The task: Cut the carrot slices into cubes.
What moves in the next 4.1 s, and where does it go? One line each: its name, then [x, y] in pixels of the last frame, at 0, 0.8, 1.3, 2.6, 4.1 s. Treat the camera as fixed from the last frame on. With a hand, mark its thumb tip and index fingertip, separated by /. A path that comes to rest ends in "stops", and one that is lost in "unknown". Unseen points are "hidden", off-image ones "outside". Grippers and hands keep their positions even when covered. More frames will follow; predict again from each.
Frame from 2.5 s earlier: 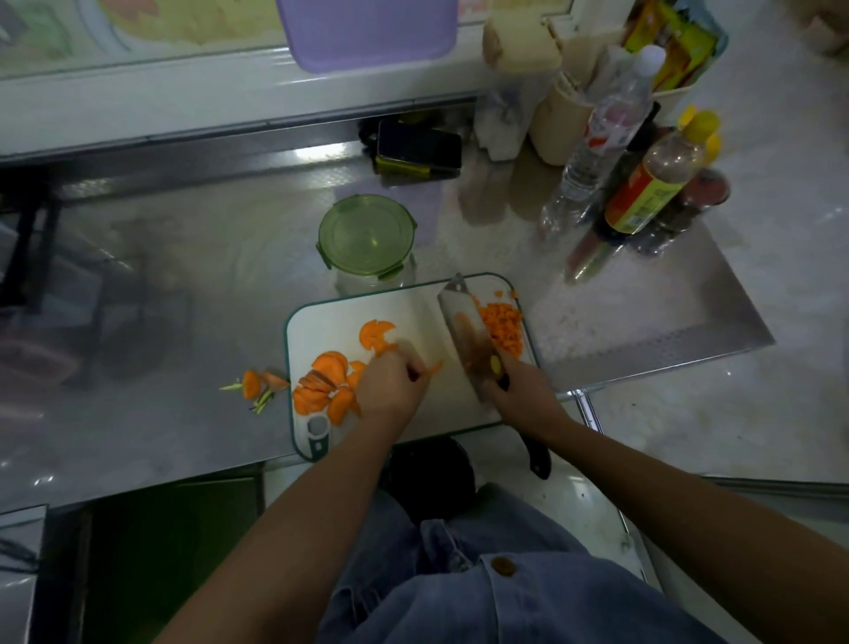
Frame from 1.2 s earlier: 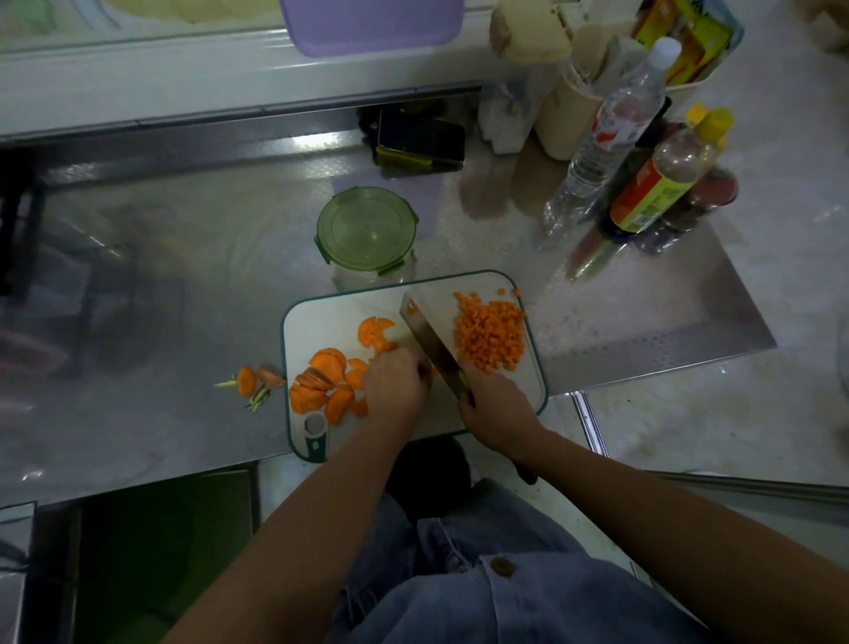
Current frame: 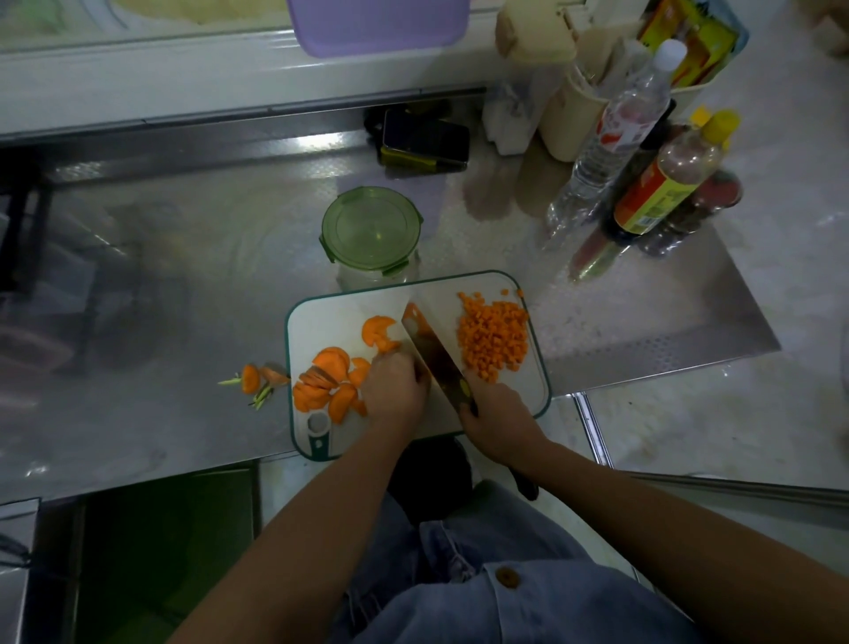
cleaver with black handle: [450, 376] [453, 375] [445, 357] [479, 359] [496, 349]
stacked carrot slices: hidden hidden hidden [436, 371] [490, 367]
left hand: [418, 364]/[413, 371] [403, 360]/[407, 359] [327, 352]/[328, 350] [433, 364]/[424, 365] [495, 303]/[493, 332]
right hand: [461, 401]/[457, 382] [462, 397]/[466, 391] [441, 375]/[443, 375] [481, 390]/[487, 383] [502, 370]/[498, 337]

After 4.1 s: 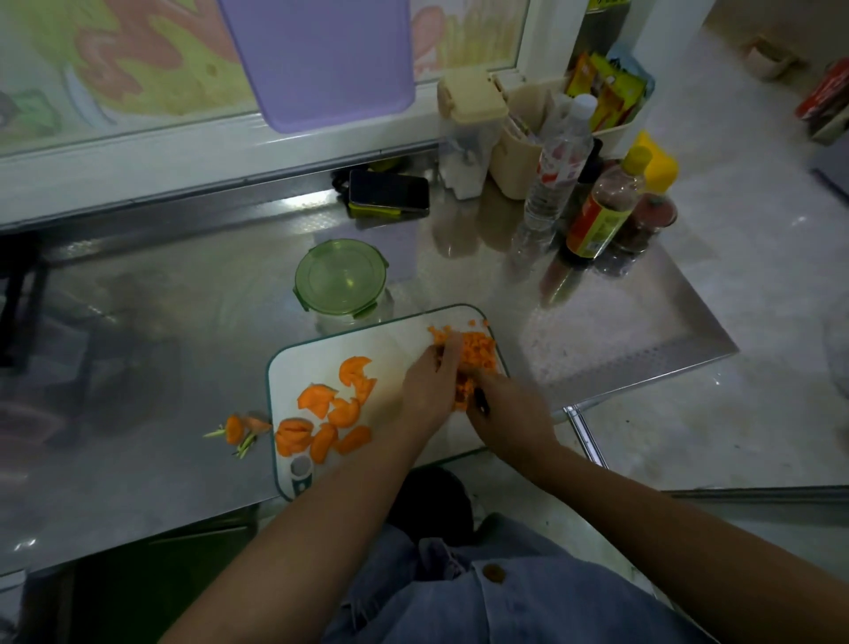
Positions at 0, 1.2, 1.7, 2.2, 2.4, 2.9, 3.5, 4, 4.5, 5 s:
cleaver with black handle: [463, 377] [424, 383] [439, 397] [430, 400] [434, 397] [435, 408] [426, 398] [428, 411] [424, 410] [451, 379]
stacked carrot slices: [459, 394] hidden [412, 408] [418, 404] [417, 404] [416, 408] [413, 407] [413, 414] [414, 409] [415, 403]
left hand: [455, 334]/[459, 362] [407, 354]/[421, 375] [408, 405]/[402, 414] [406, 405]/[401, 412] [410, 402]/[407, 412] [407, 406]/[407, 413] [412, 406]/[409, 418] [407, 403]/[405, 413] [405, 408]/[403, 415] [398, 397]/[390, 397]
right hand: [470, 397]/[464, 366] [421, 405]/[429, 377] [444, 424]/[452, 423] [437, 429]/[439, 408] [443, 412]/[444, 396] [450, 426]/[448, 414] [443, 417]/[446, 413] [447, 431]/[449, 425] [443, 432]/[445, 425] [455, 400]/[465, 413]

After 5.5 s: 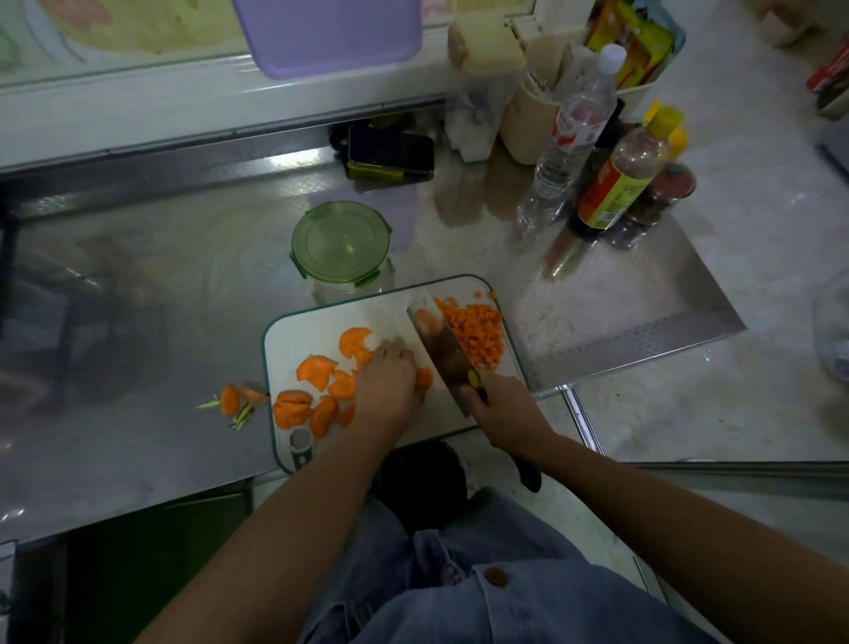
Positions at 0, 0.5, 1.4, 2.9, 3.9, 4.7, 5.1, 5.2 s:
cleaver with black handle: [455, 368] [442, 375] [432, 372] [423, 375] [412, 375] [425, 375] [450, 359] [429, 378]
left hand: [421, 377]/[408, 355] [413, 379]/[407, 375] [414, 382]/[411, 380] [399, 387]/[411, 387] [392, 383]/[401, 389] [383, 377]/[385, 363] [377, 385]/[376, 378] [376, 385]/[375, 380]
right hand: [461, 386]/[470, 394] [456, 392]/[463, 396] [448, 393]/[451, 397] [436, 393]/[439, 392] [426, 395]/[429, 394] [432, 392]/[444, 406] [456, 379]/[465, 389] [439, 393]/[452, 405]

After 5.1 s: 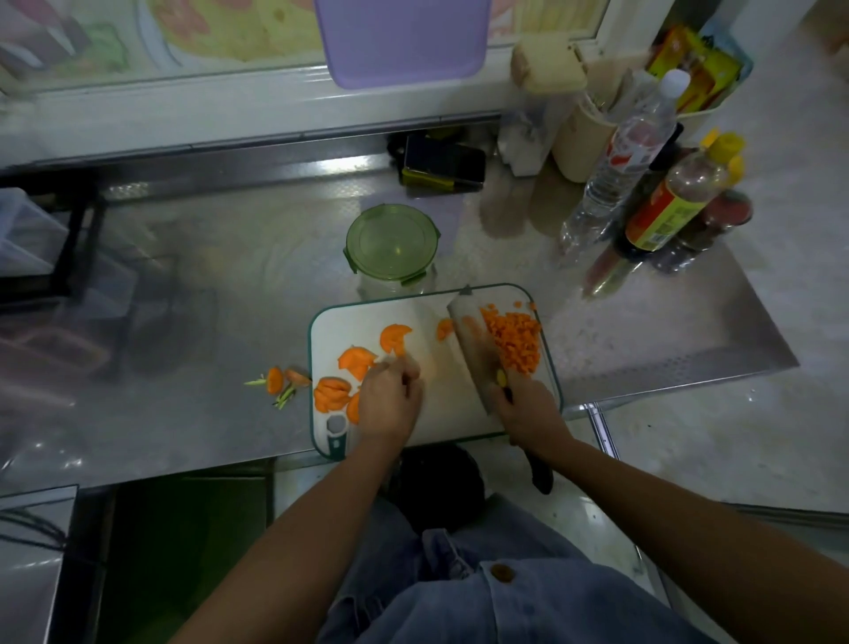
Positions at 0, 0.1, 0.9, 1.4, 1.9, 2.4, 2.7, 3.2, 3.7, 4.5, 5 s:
cleaver with black handle: [487, 363] [465, 378] [514, 356] [506, 348] [506, 348] [501, 345] [486, 349] [498, 354] [475, 363] stops
small carrot piece: [444, 328] [444, 328] [450, 333] [454, 335] [454, 333] [450, 340] [439, 352] [468, 355] hidden hidden [437, 353]
left hand: [413, 380]/[413, 374] [412, 380]/[412, 376] [448, 334]/[457, 302] [442, 352]/[443, 347] [443, 336]/[440, 335] [445, 338]/[439, 332] [441, 352]/[434, 353] [458, 349]/[461, 349] [451, 356]/[449, 357] [452, 353]/[445, 358] [437, 356]/[427, 343]
right hand: [491, 383]/[499, 394] [473, 394]/[485, 407] [515, 373]/[518, 388] [506, 369]/[511, 381] [506, 366]/[511, 380] [502, 365]/[508, 380] [485, 367]/[491, 384] [501, 376]/[505, 389] [486, 384]/[489, 392] [483, 380]/[486, 387] [482, 377]/[489, 390]

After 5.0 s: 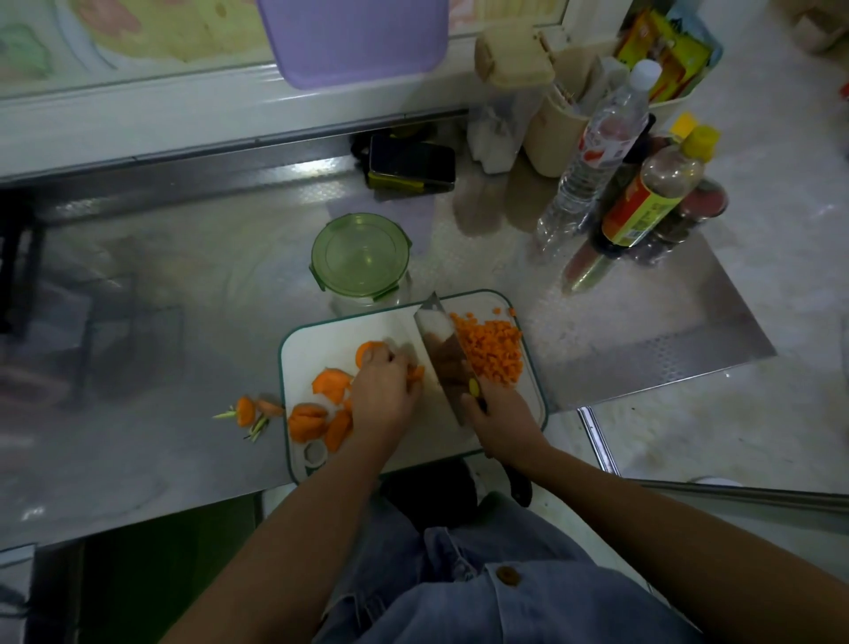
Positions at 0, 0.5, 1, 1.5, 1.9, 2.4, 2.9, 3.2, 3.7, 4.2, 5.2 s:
cleaver with black handle: [456, 373] [466, 382] [462, 376] [431, 382] [431, 386] [445, 380] [438, 381] [429, 381] [431, 381] [435, 378] [437, 396]
half-moon carrot slice: hidden hidden hidden hidden hidden [404, 395] [401, 412] [401, 412] [401, 412] [401, 412] [420, 405]
half-moon carrot slice: hidden hidden hidden hidden hidden hidden hidden hidden hidden [379, 400] [416, 401]
left hand: [416, 373]/[405, 359] [409, 385]/[398, 375] [369, 372]/[364, 371] [338, 422]/[345, 399] [368, 446]/[368, 431] [408, 405]/[401, 404] [365, 399]/[354, 398] [355, 411]/[329, 391] [344, 407]/[330, 376] [386, 409]/[377, 381] [412, 398]/[409, 406]
right hand: [463, 394]/[472, 407] [471, 398]/[481, 412] [468, 396]/[479, 413] [438, 400]/[450, 421] [438, 405]/[449, 424] [454, 401]/[463, 421] [445, 400]/[457, 420] [435, 399]/[439, 404] [438, 398]/[445, 411] [445, 400]/[456, 414] [444, 419]/[451, 426]

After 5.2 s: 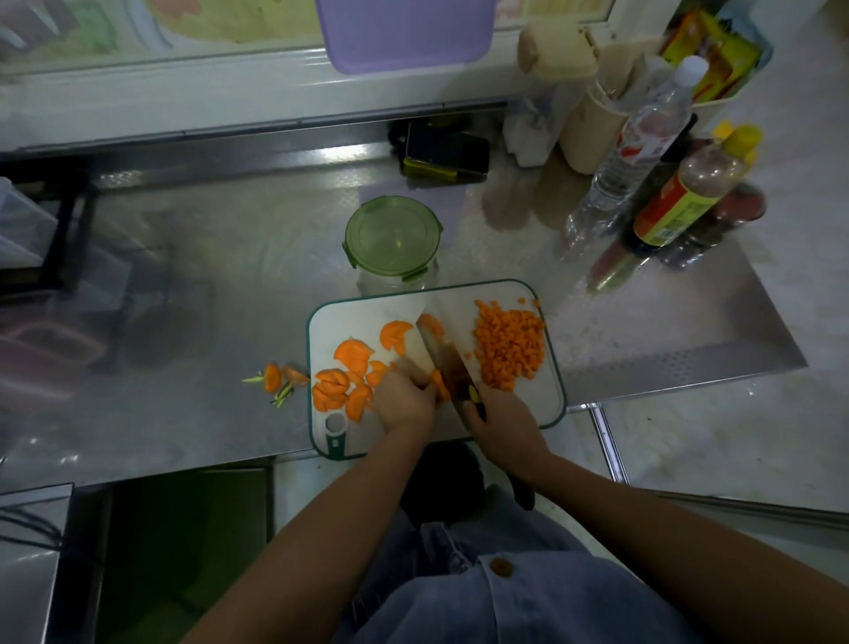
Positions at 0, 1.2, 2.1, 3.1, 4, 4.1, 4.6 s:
cleaver with black handle: [458, 377] [445, 381] [501, 346] [462, 371] [451, 373] stops
half-moon carrot slice: [440, 385] [447, 380] [459, 381] [441, 383] stops
left hand: [433, 378]/[429, 386] [429, 385]/[428, 386] [439, 384]/[466, 370] [431, 381]/[429, 384] stops
right hand: [464, 400]/[469, 407] [465, 409]/[463, 389] [505, 367]/[507, 374] [471, 392]/[480, 403] [465, 397]/[468, 400] stops

